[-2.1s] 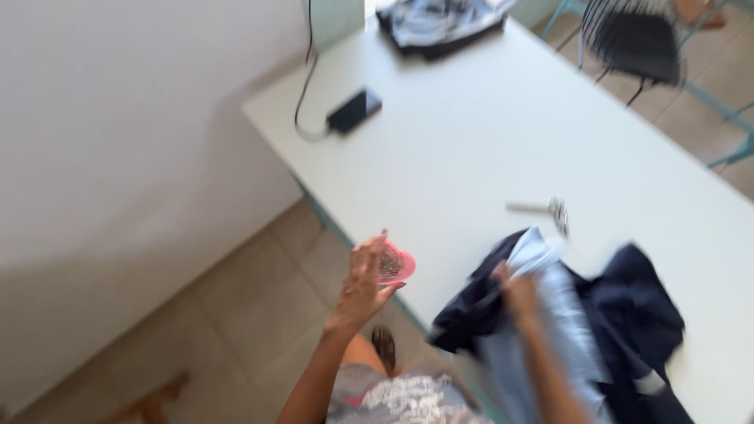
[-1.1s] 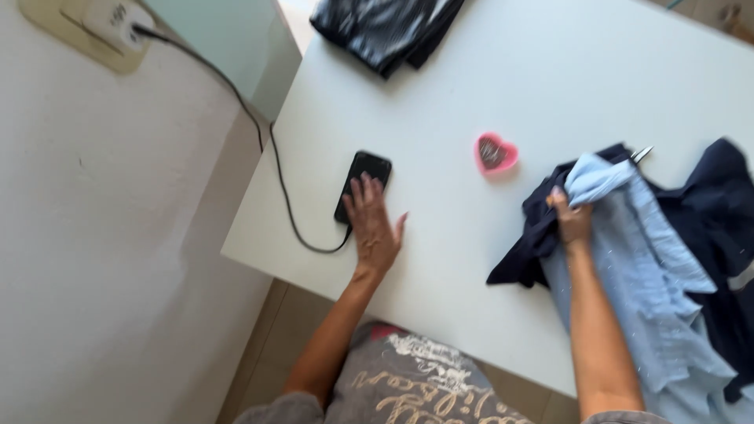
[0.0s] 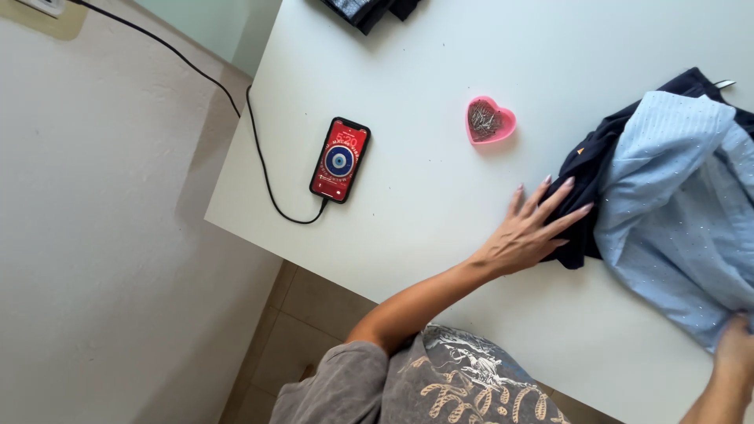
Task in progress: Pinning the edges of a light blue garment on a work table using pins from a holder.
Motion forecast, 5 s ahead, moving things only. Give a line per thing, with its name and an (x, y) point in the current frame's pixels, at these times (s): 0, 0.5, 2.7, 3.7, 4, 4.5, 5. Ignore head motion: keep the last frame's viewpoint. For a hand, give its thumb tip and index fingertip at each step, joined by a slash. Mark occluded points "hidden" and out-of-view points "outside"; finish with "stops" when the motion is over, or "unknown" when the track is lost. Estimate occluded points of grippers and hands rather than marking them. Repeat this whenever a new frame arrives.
light blue shirt: (651, 227) (659, 185) hidden (522, 303) (522, 300) (533, 290) (528, 286)
navy work shirt with reflective stripes: (595, 165) (544, 183) (544, 183) (544, 183) (593, 170) (624, 155) (646, 142)
left hand: (564, 241)/(586, 208) (452, 252)/(464, 230) (374, 251)/(377, 228) (405, 280)/(419, 279) (394, 278)/(410, 280) (400, 273)/(408, 279) (396, 269)/(407, 268)

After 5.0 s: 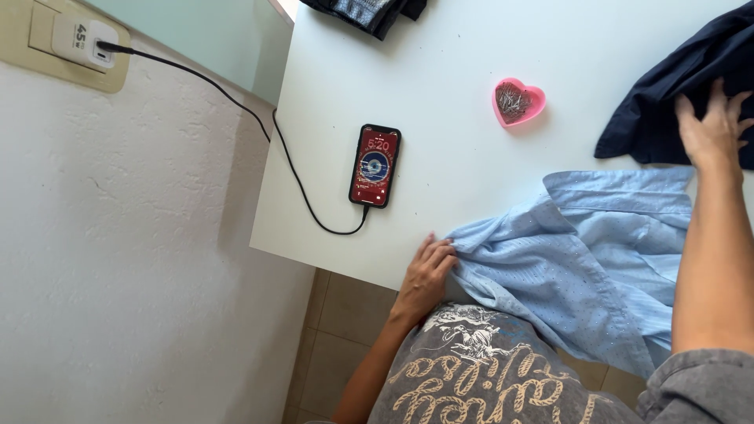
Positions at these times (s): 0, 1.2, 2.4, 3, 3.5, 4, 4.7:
light blue shirt: (589, 259) (638, 270) (716, 308) (748, 402) outside outside outside
navy work shirt with reflective stripes: (695, 94) outside stops
left hand: (447, 265)/(458, 261) (468, 233)/(472, 237) (712, 391)/(674, 360) outside outside unknown
right hand: (680, 99)/(722, 79) (719, 264)/(726, 256) outside outside unknown

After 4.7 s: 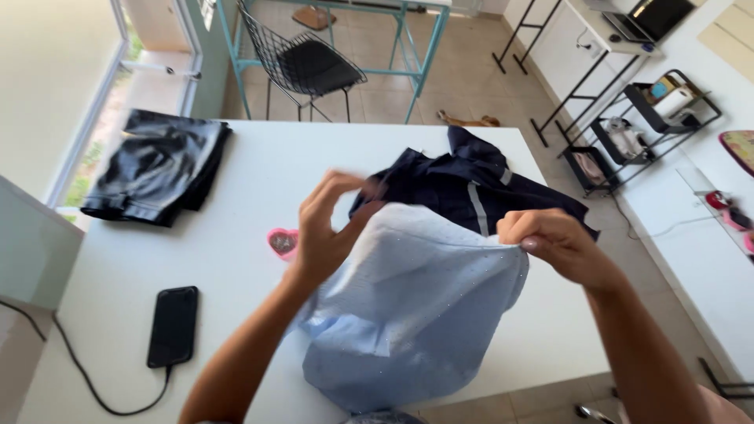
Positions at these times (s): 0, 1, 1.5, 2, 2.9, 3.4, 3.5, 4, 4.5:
light blue shirt: (406, 306) (457, 295) (452, 297) (471, 299) (444, 324) (435, 307) (433, 306) (469, 323) (522, 278)
left hand: (390, 207)/(385, 183) (478, 341)/(477, 334) (478, 316)/(480, 315) (439, 351)/(434, 361) (386, 300)/(387, 304) outside (410, 421)/outside (413, 308)/(415, 313) (477, 404)/(452, 401)
right hand: (516, 243)/(508, 256) (547, 227)/(530, 254) (537, 227)/(521, 253) (535, 271)/(528, 271) (546, 304)/(566, 295) (495, 258)/(487, 244) (503, 251)/(495, 242) (555, 304)/(591, 282) (590, 218)/(586, 205)

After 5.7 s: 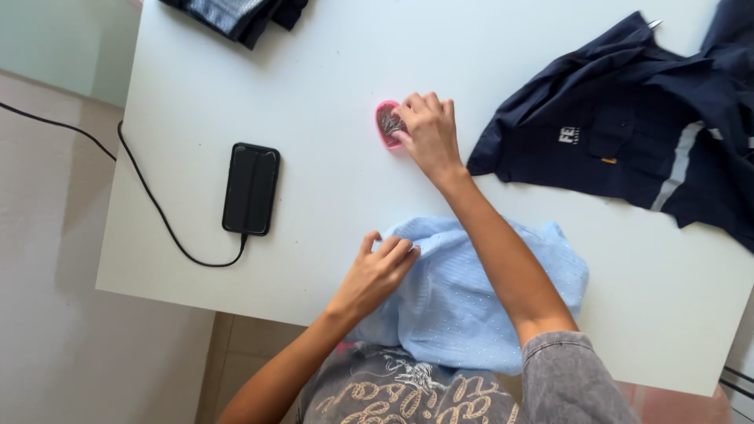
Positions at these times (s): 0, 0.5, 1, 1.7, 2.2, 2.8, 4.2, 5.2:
light blue shirt: (459, 294) (457, 275) (461, 284) (460, 289) (461, 289) (473, 283) (481, 272) (481, 303)
metal sewing pin: hidden hidden hidden hidden (406, 126) (420, 117) hidden hidden
left hand: (406, 253)/(411, 256) (401, 279)/(409, 275) (415, 254)/(402, 249) (425, 274)/(403, 280) (417, 276)/(421, 276) (421, 261)/(419, 253) (420, 246)/(421, 246) (440, 293)/(444, 302)
right hand: (397, 132)/(398, 118) (392, 124)/(394, 123) (394, 128)/(391, 124) (395, 131)/(395, 118) (404, 129)/(409, 124) (418, 122)/(426, 121) (473, 170)/(489, 180) (516, 268)/(521, 238)

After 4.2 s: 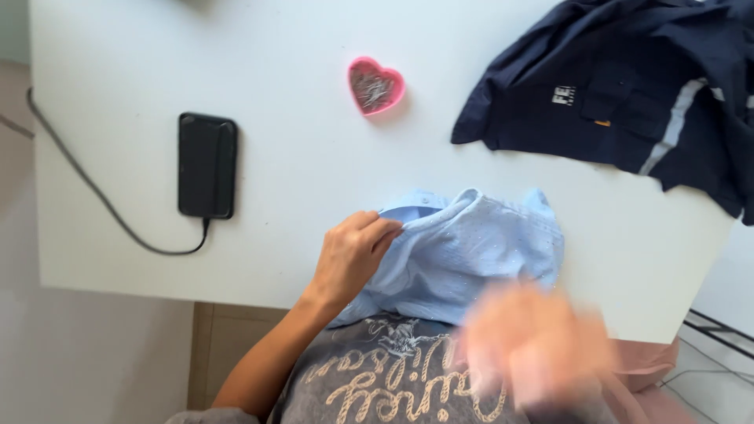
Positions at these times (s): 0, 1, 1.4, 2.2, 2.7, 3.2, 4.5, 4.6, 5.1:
light blue shirt: (459, 257) (458, 294) (470, 300) (468, 284) (470, 286) (481, 282) (479, 283) (479, 282) (473, 283)
left hand: (394, 230)/(396, 230) (415, 287)/(419, 297) (381, 277)/(402, 278) (461, 263)/(458, 261) (459, 285)/(457, 271) (467, 269)/(463, 263) (461, 272)/(470, 267) (460, 272)/(470, 266) (464, 279)/(469, 278)
right hand: (451, 151)/(469, 162) (496, 252)/(502, 221) (559, 295)/(559, 292) (529, 271)/(527, 255) (475, 278)/(480, 273) outside (472, 273)/(483, 279) (470, 272)/(479, 278) (465, 271)/(467, 273)

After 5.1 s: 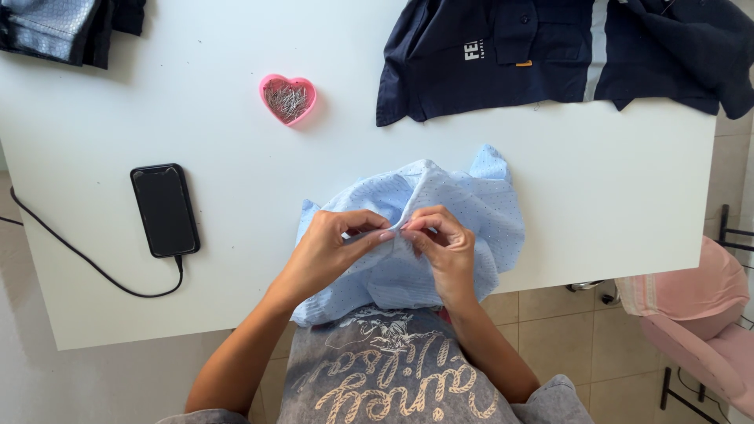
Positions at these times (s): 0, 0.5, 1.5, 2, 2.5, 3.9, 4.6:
light blue shirt: (406, 238) (403, 241) (400, 244) (397, 238) (384, 233) (373, 230) (382, 227)
left hand: (388, 233)/(396, 232) (383, 237)/(396, 236) (398, 243)/(402, 243) (359, 210)/(361, 207) (352, 212)/(356, 207) (356, 208)/(360, 201) (362, 213)/(365, 204)
right hand: (401, 230)/(407, 232) (423, 224)/(418, 217) (406, 213)/(414, 218) (356, 181)/(365, 175) (303, 104)/(295, 95) (372, 189)/(362, 198) (373, 192)/(370, 199)

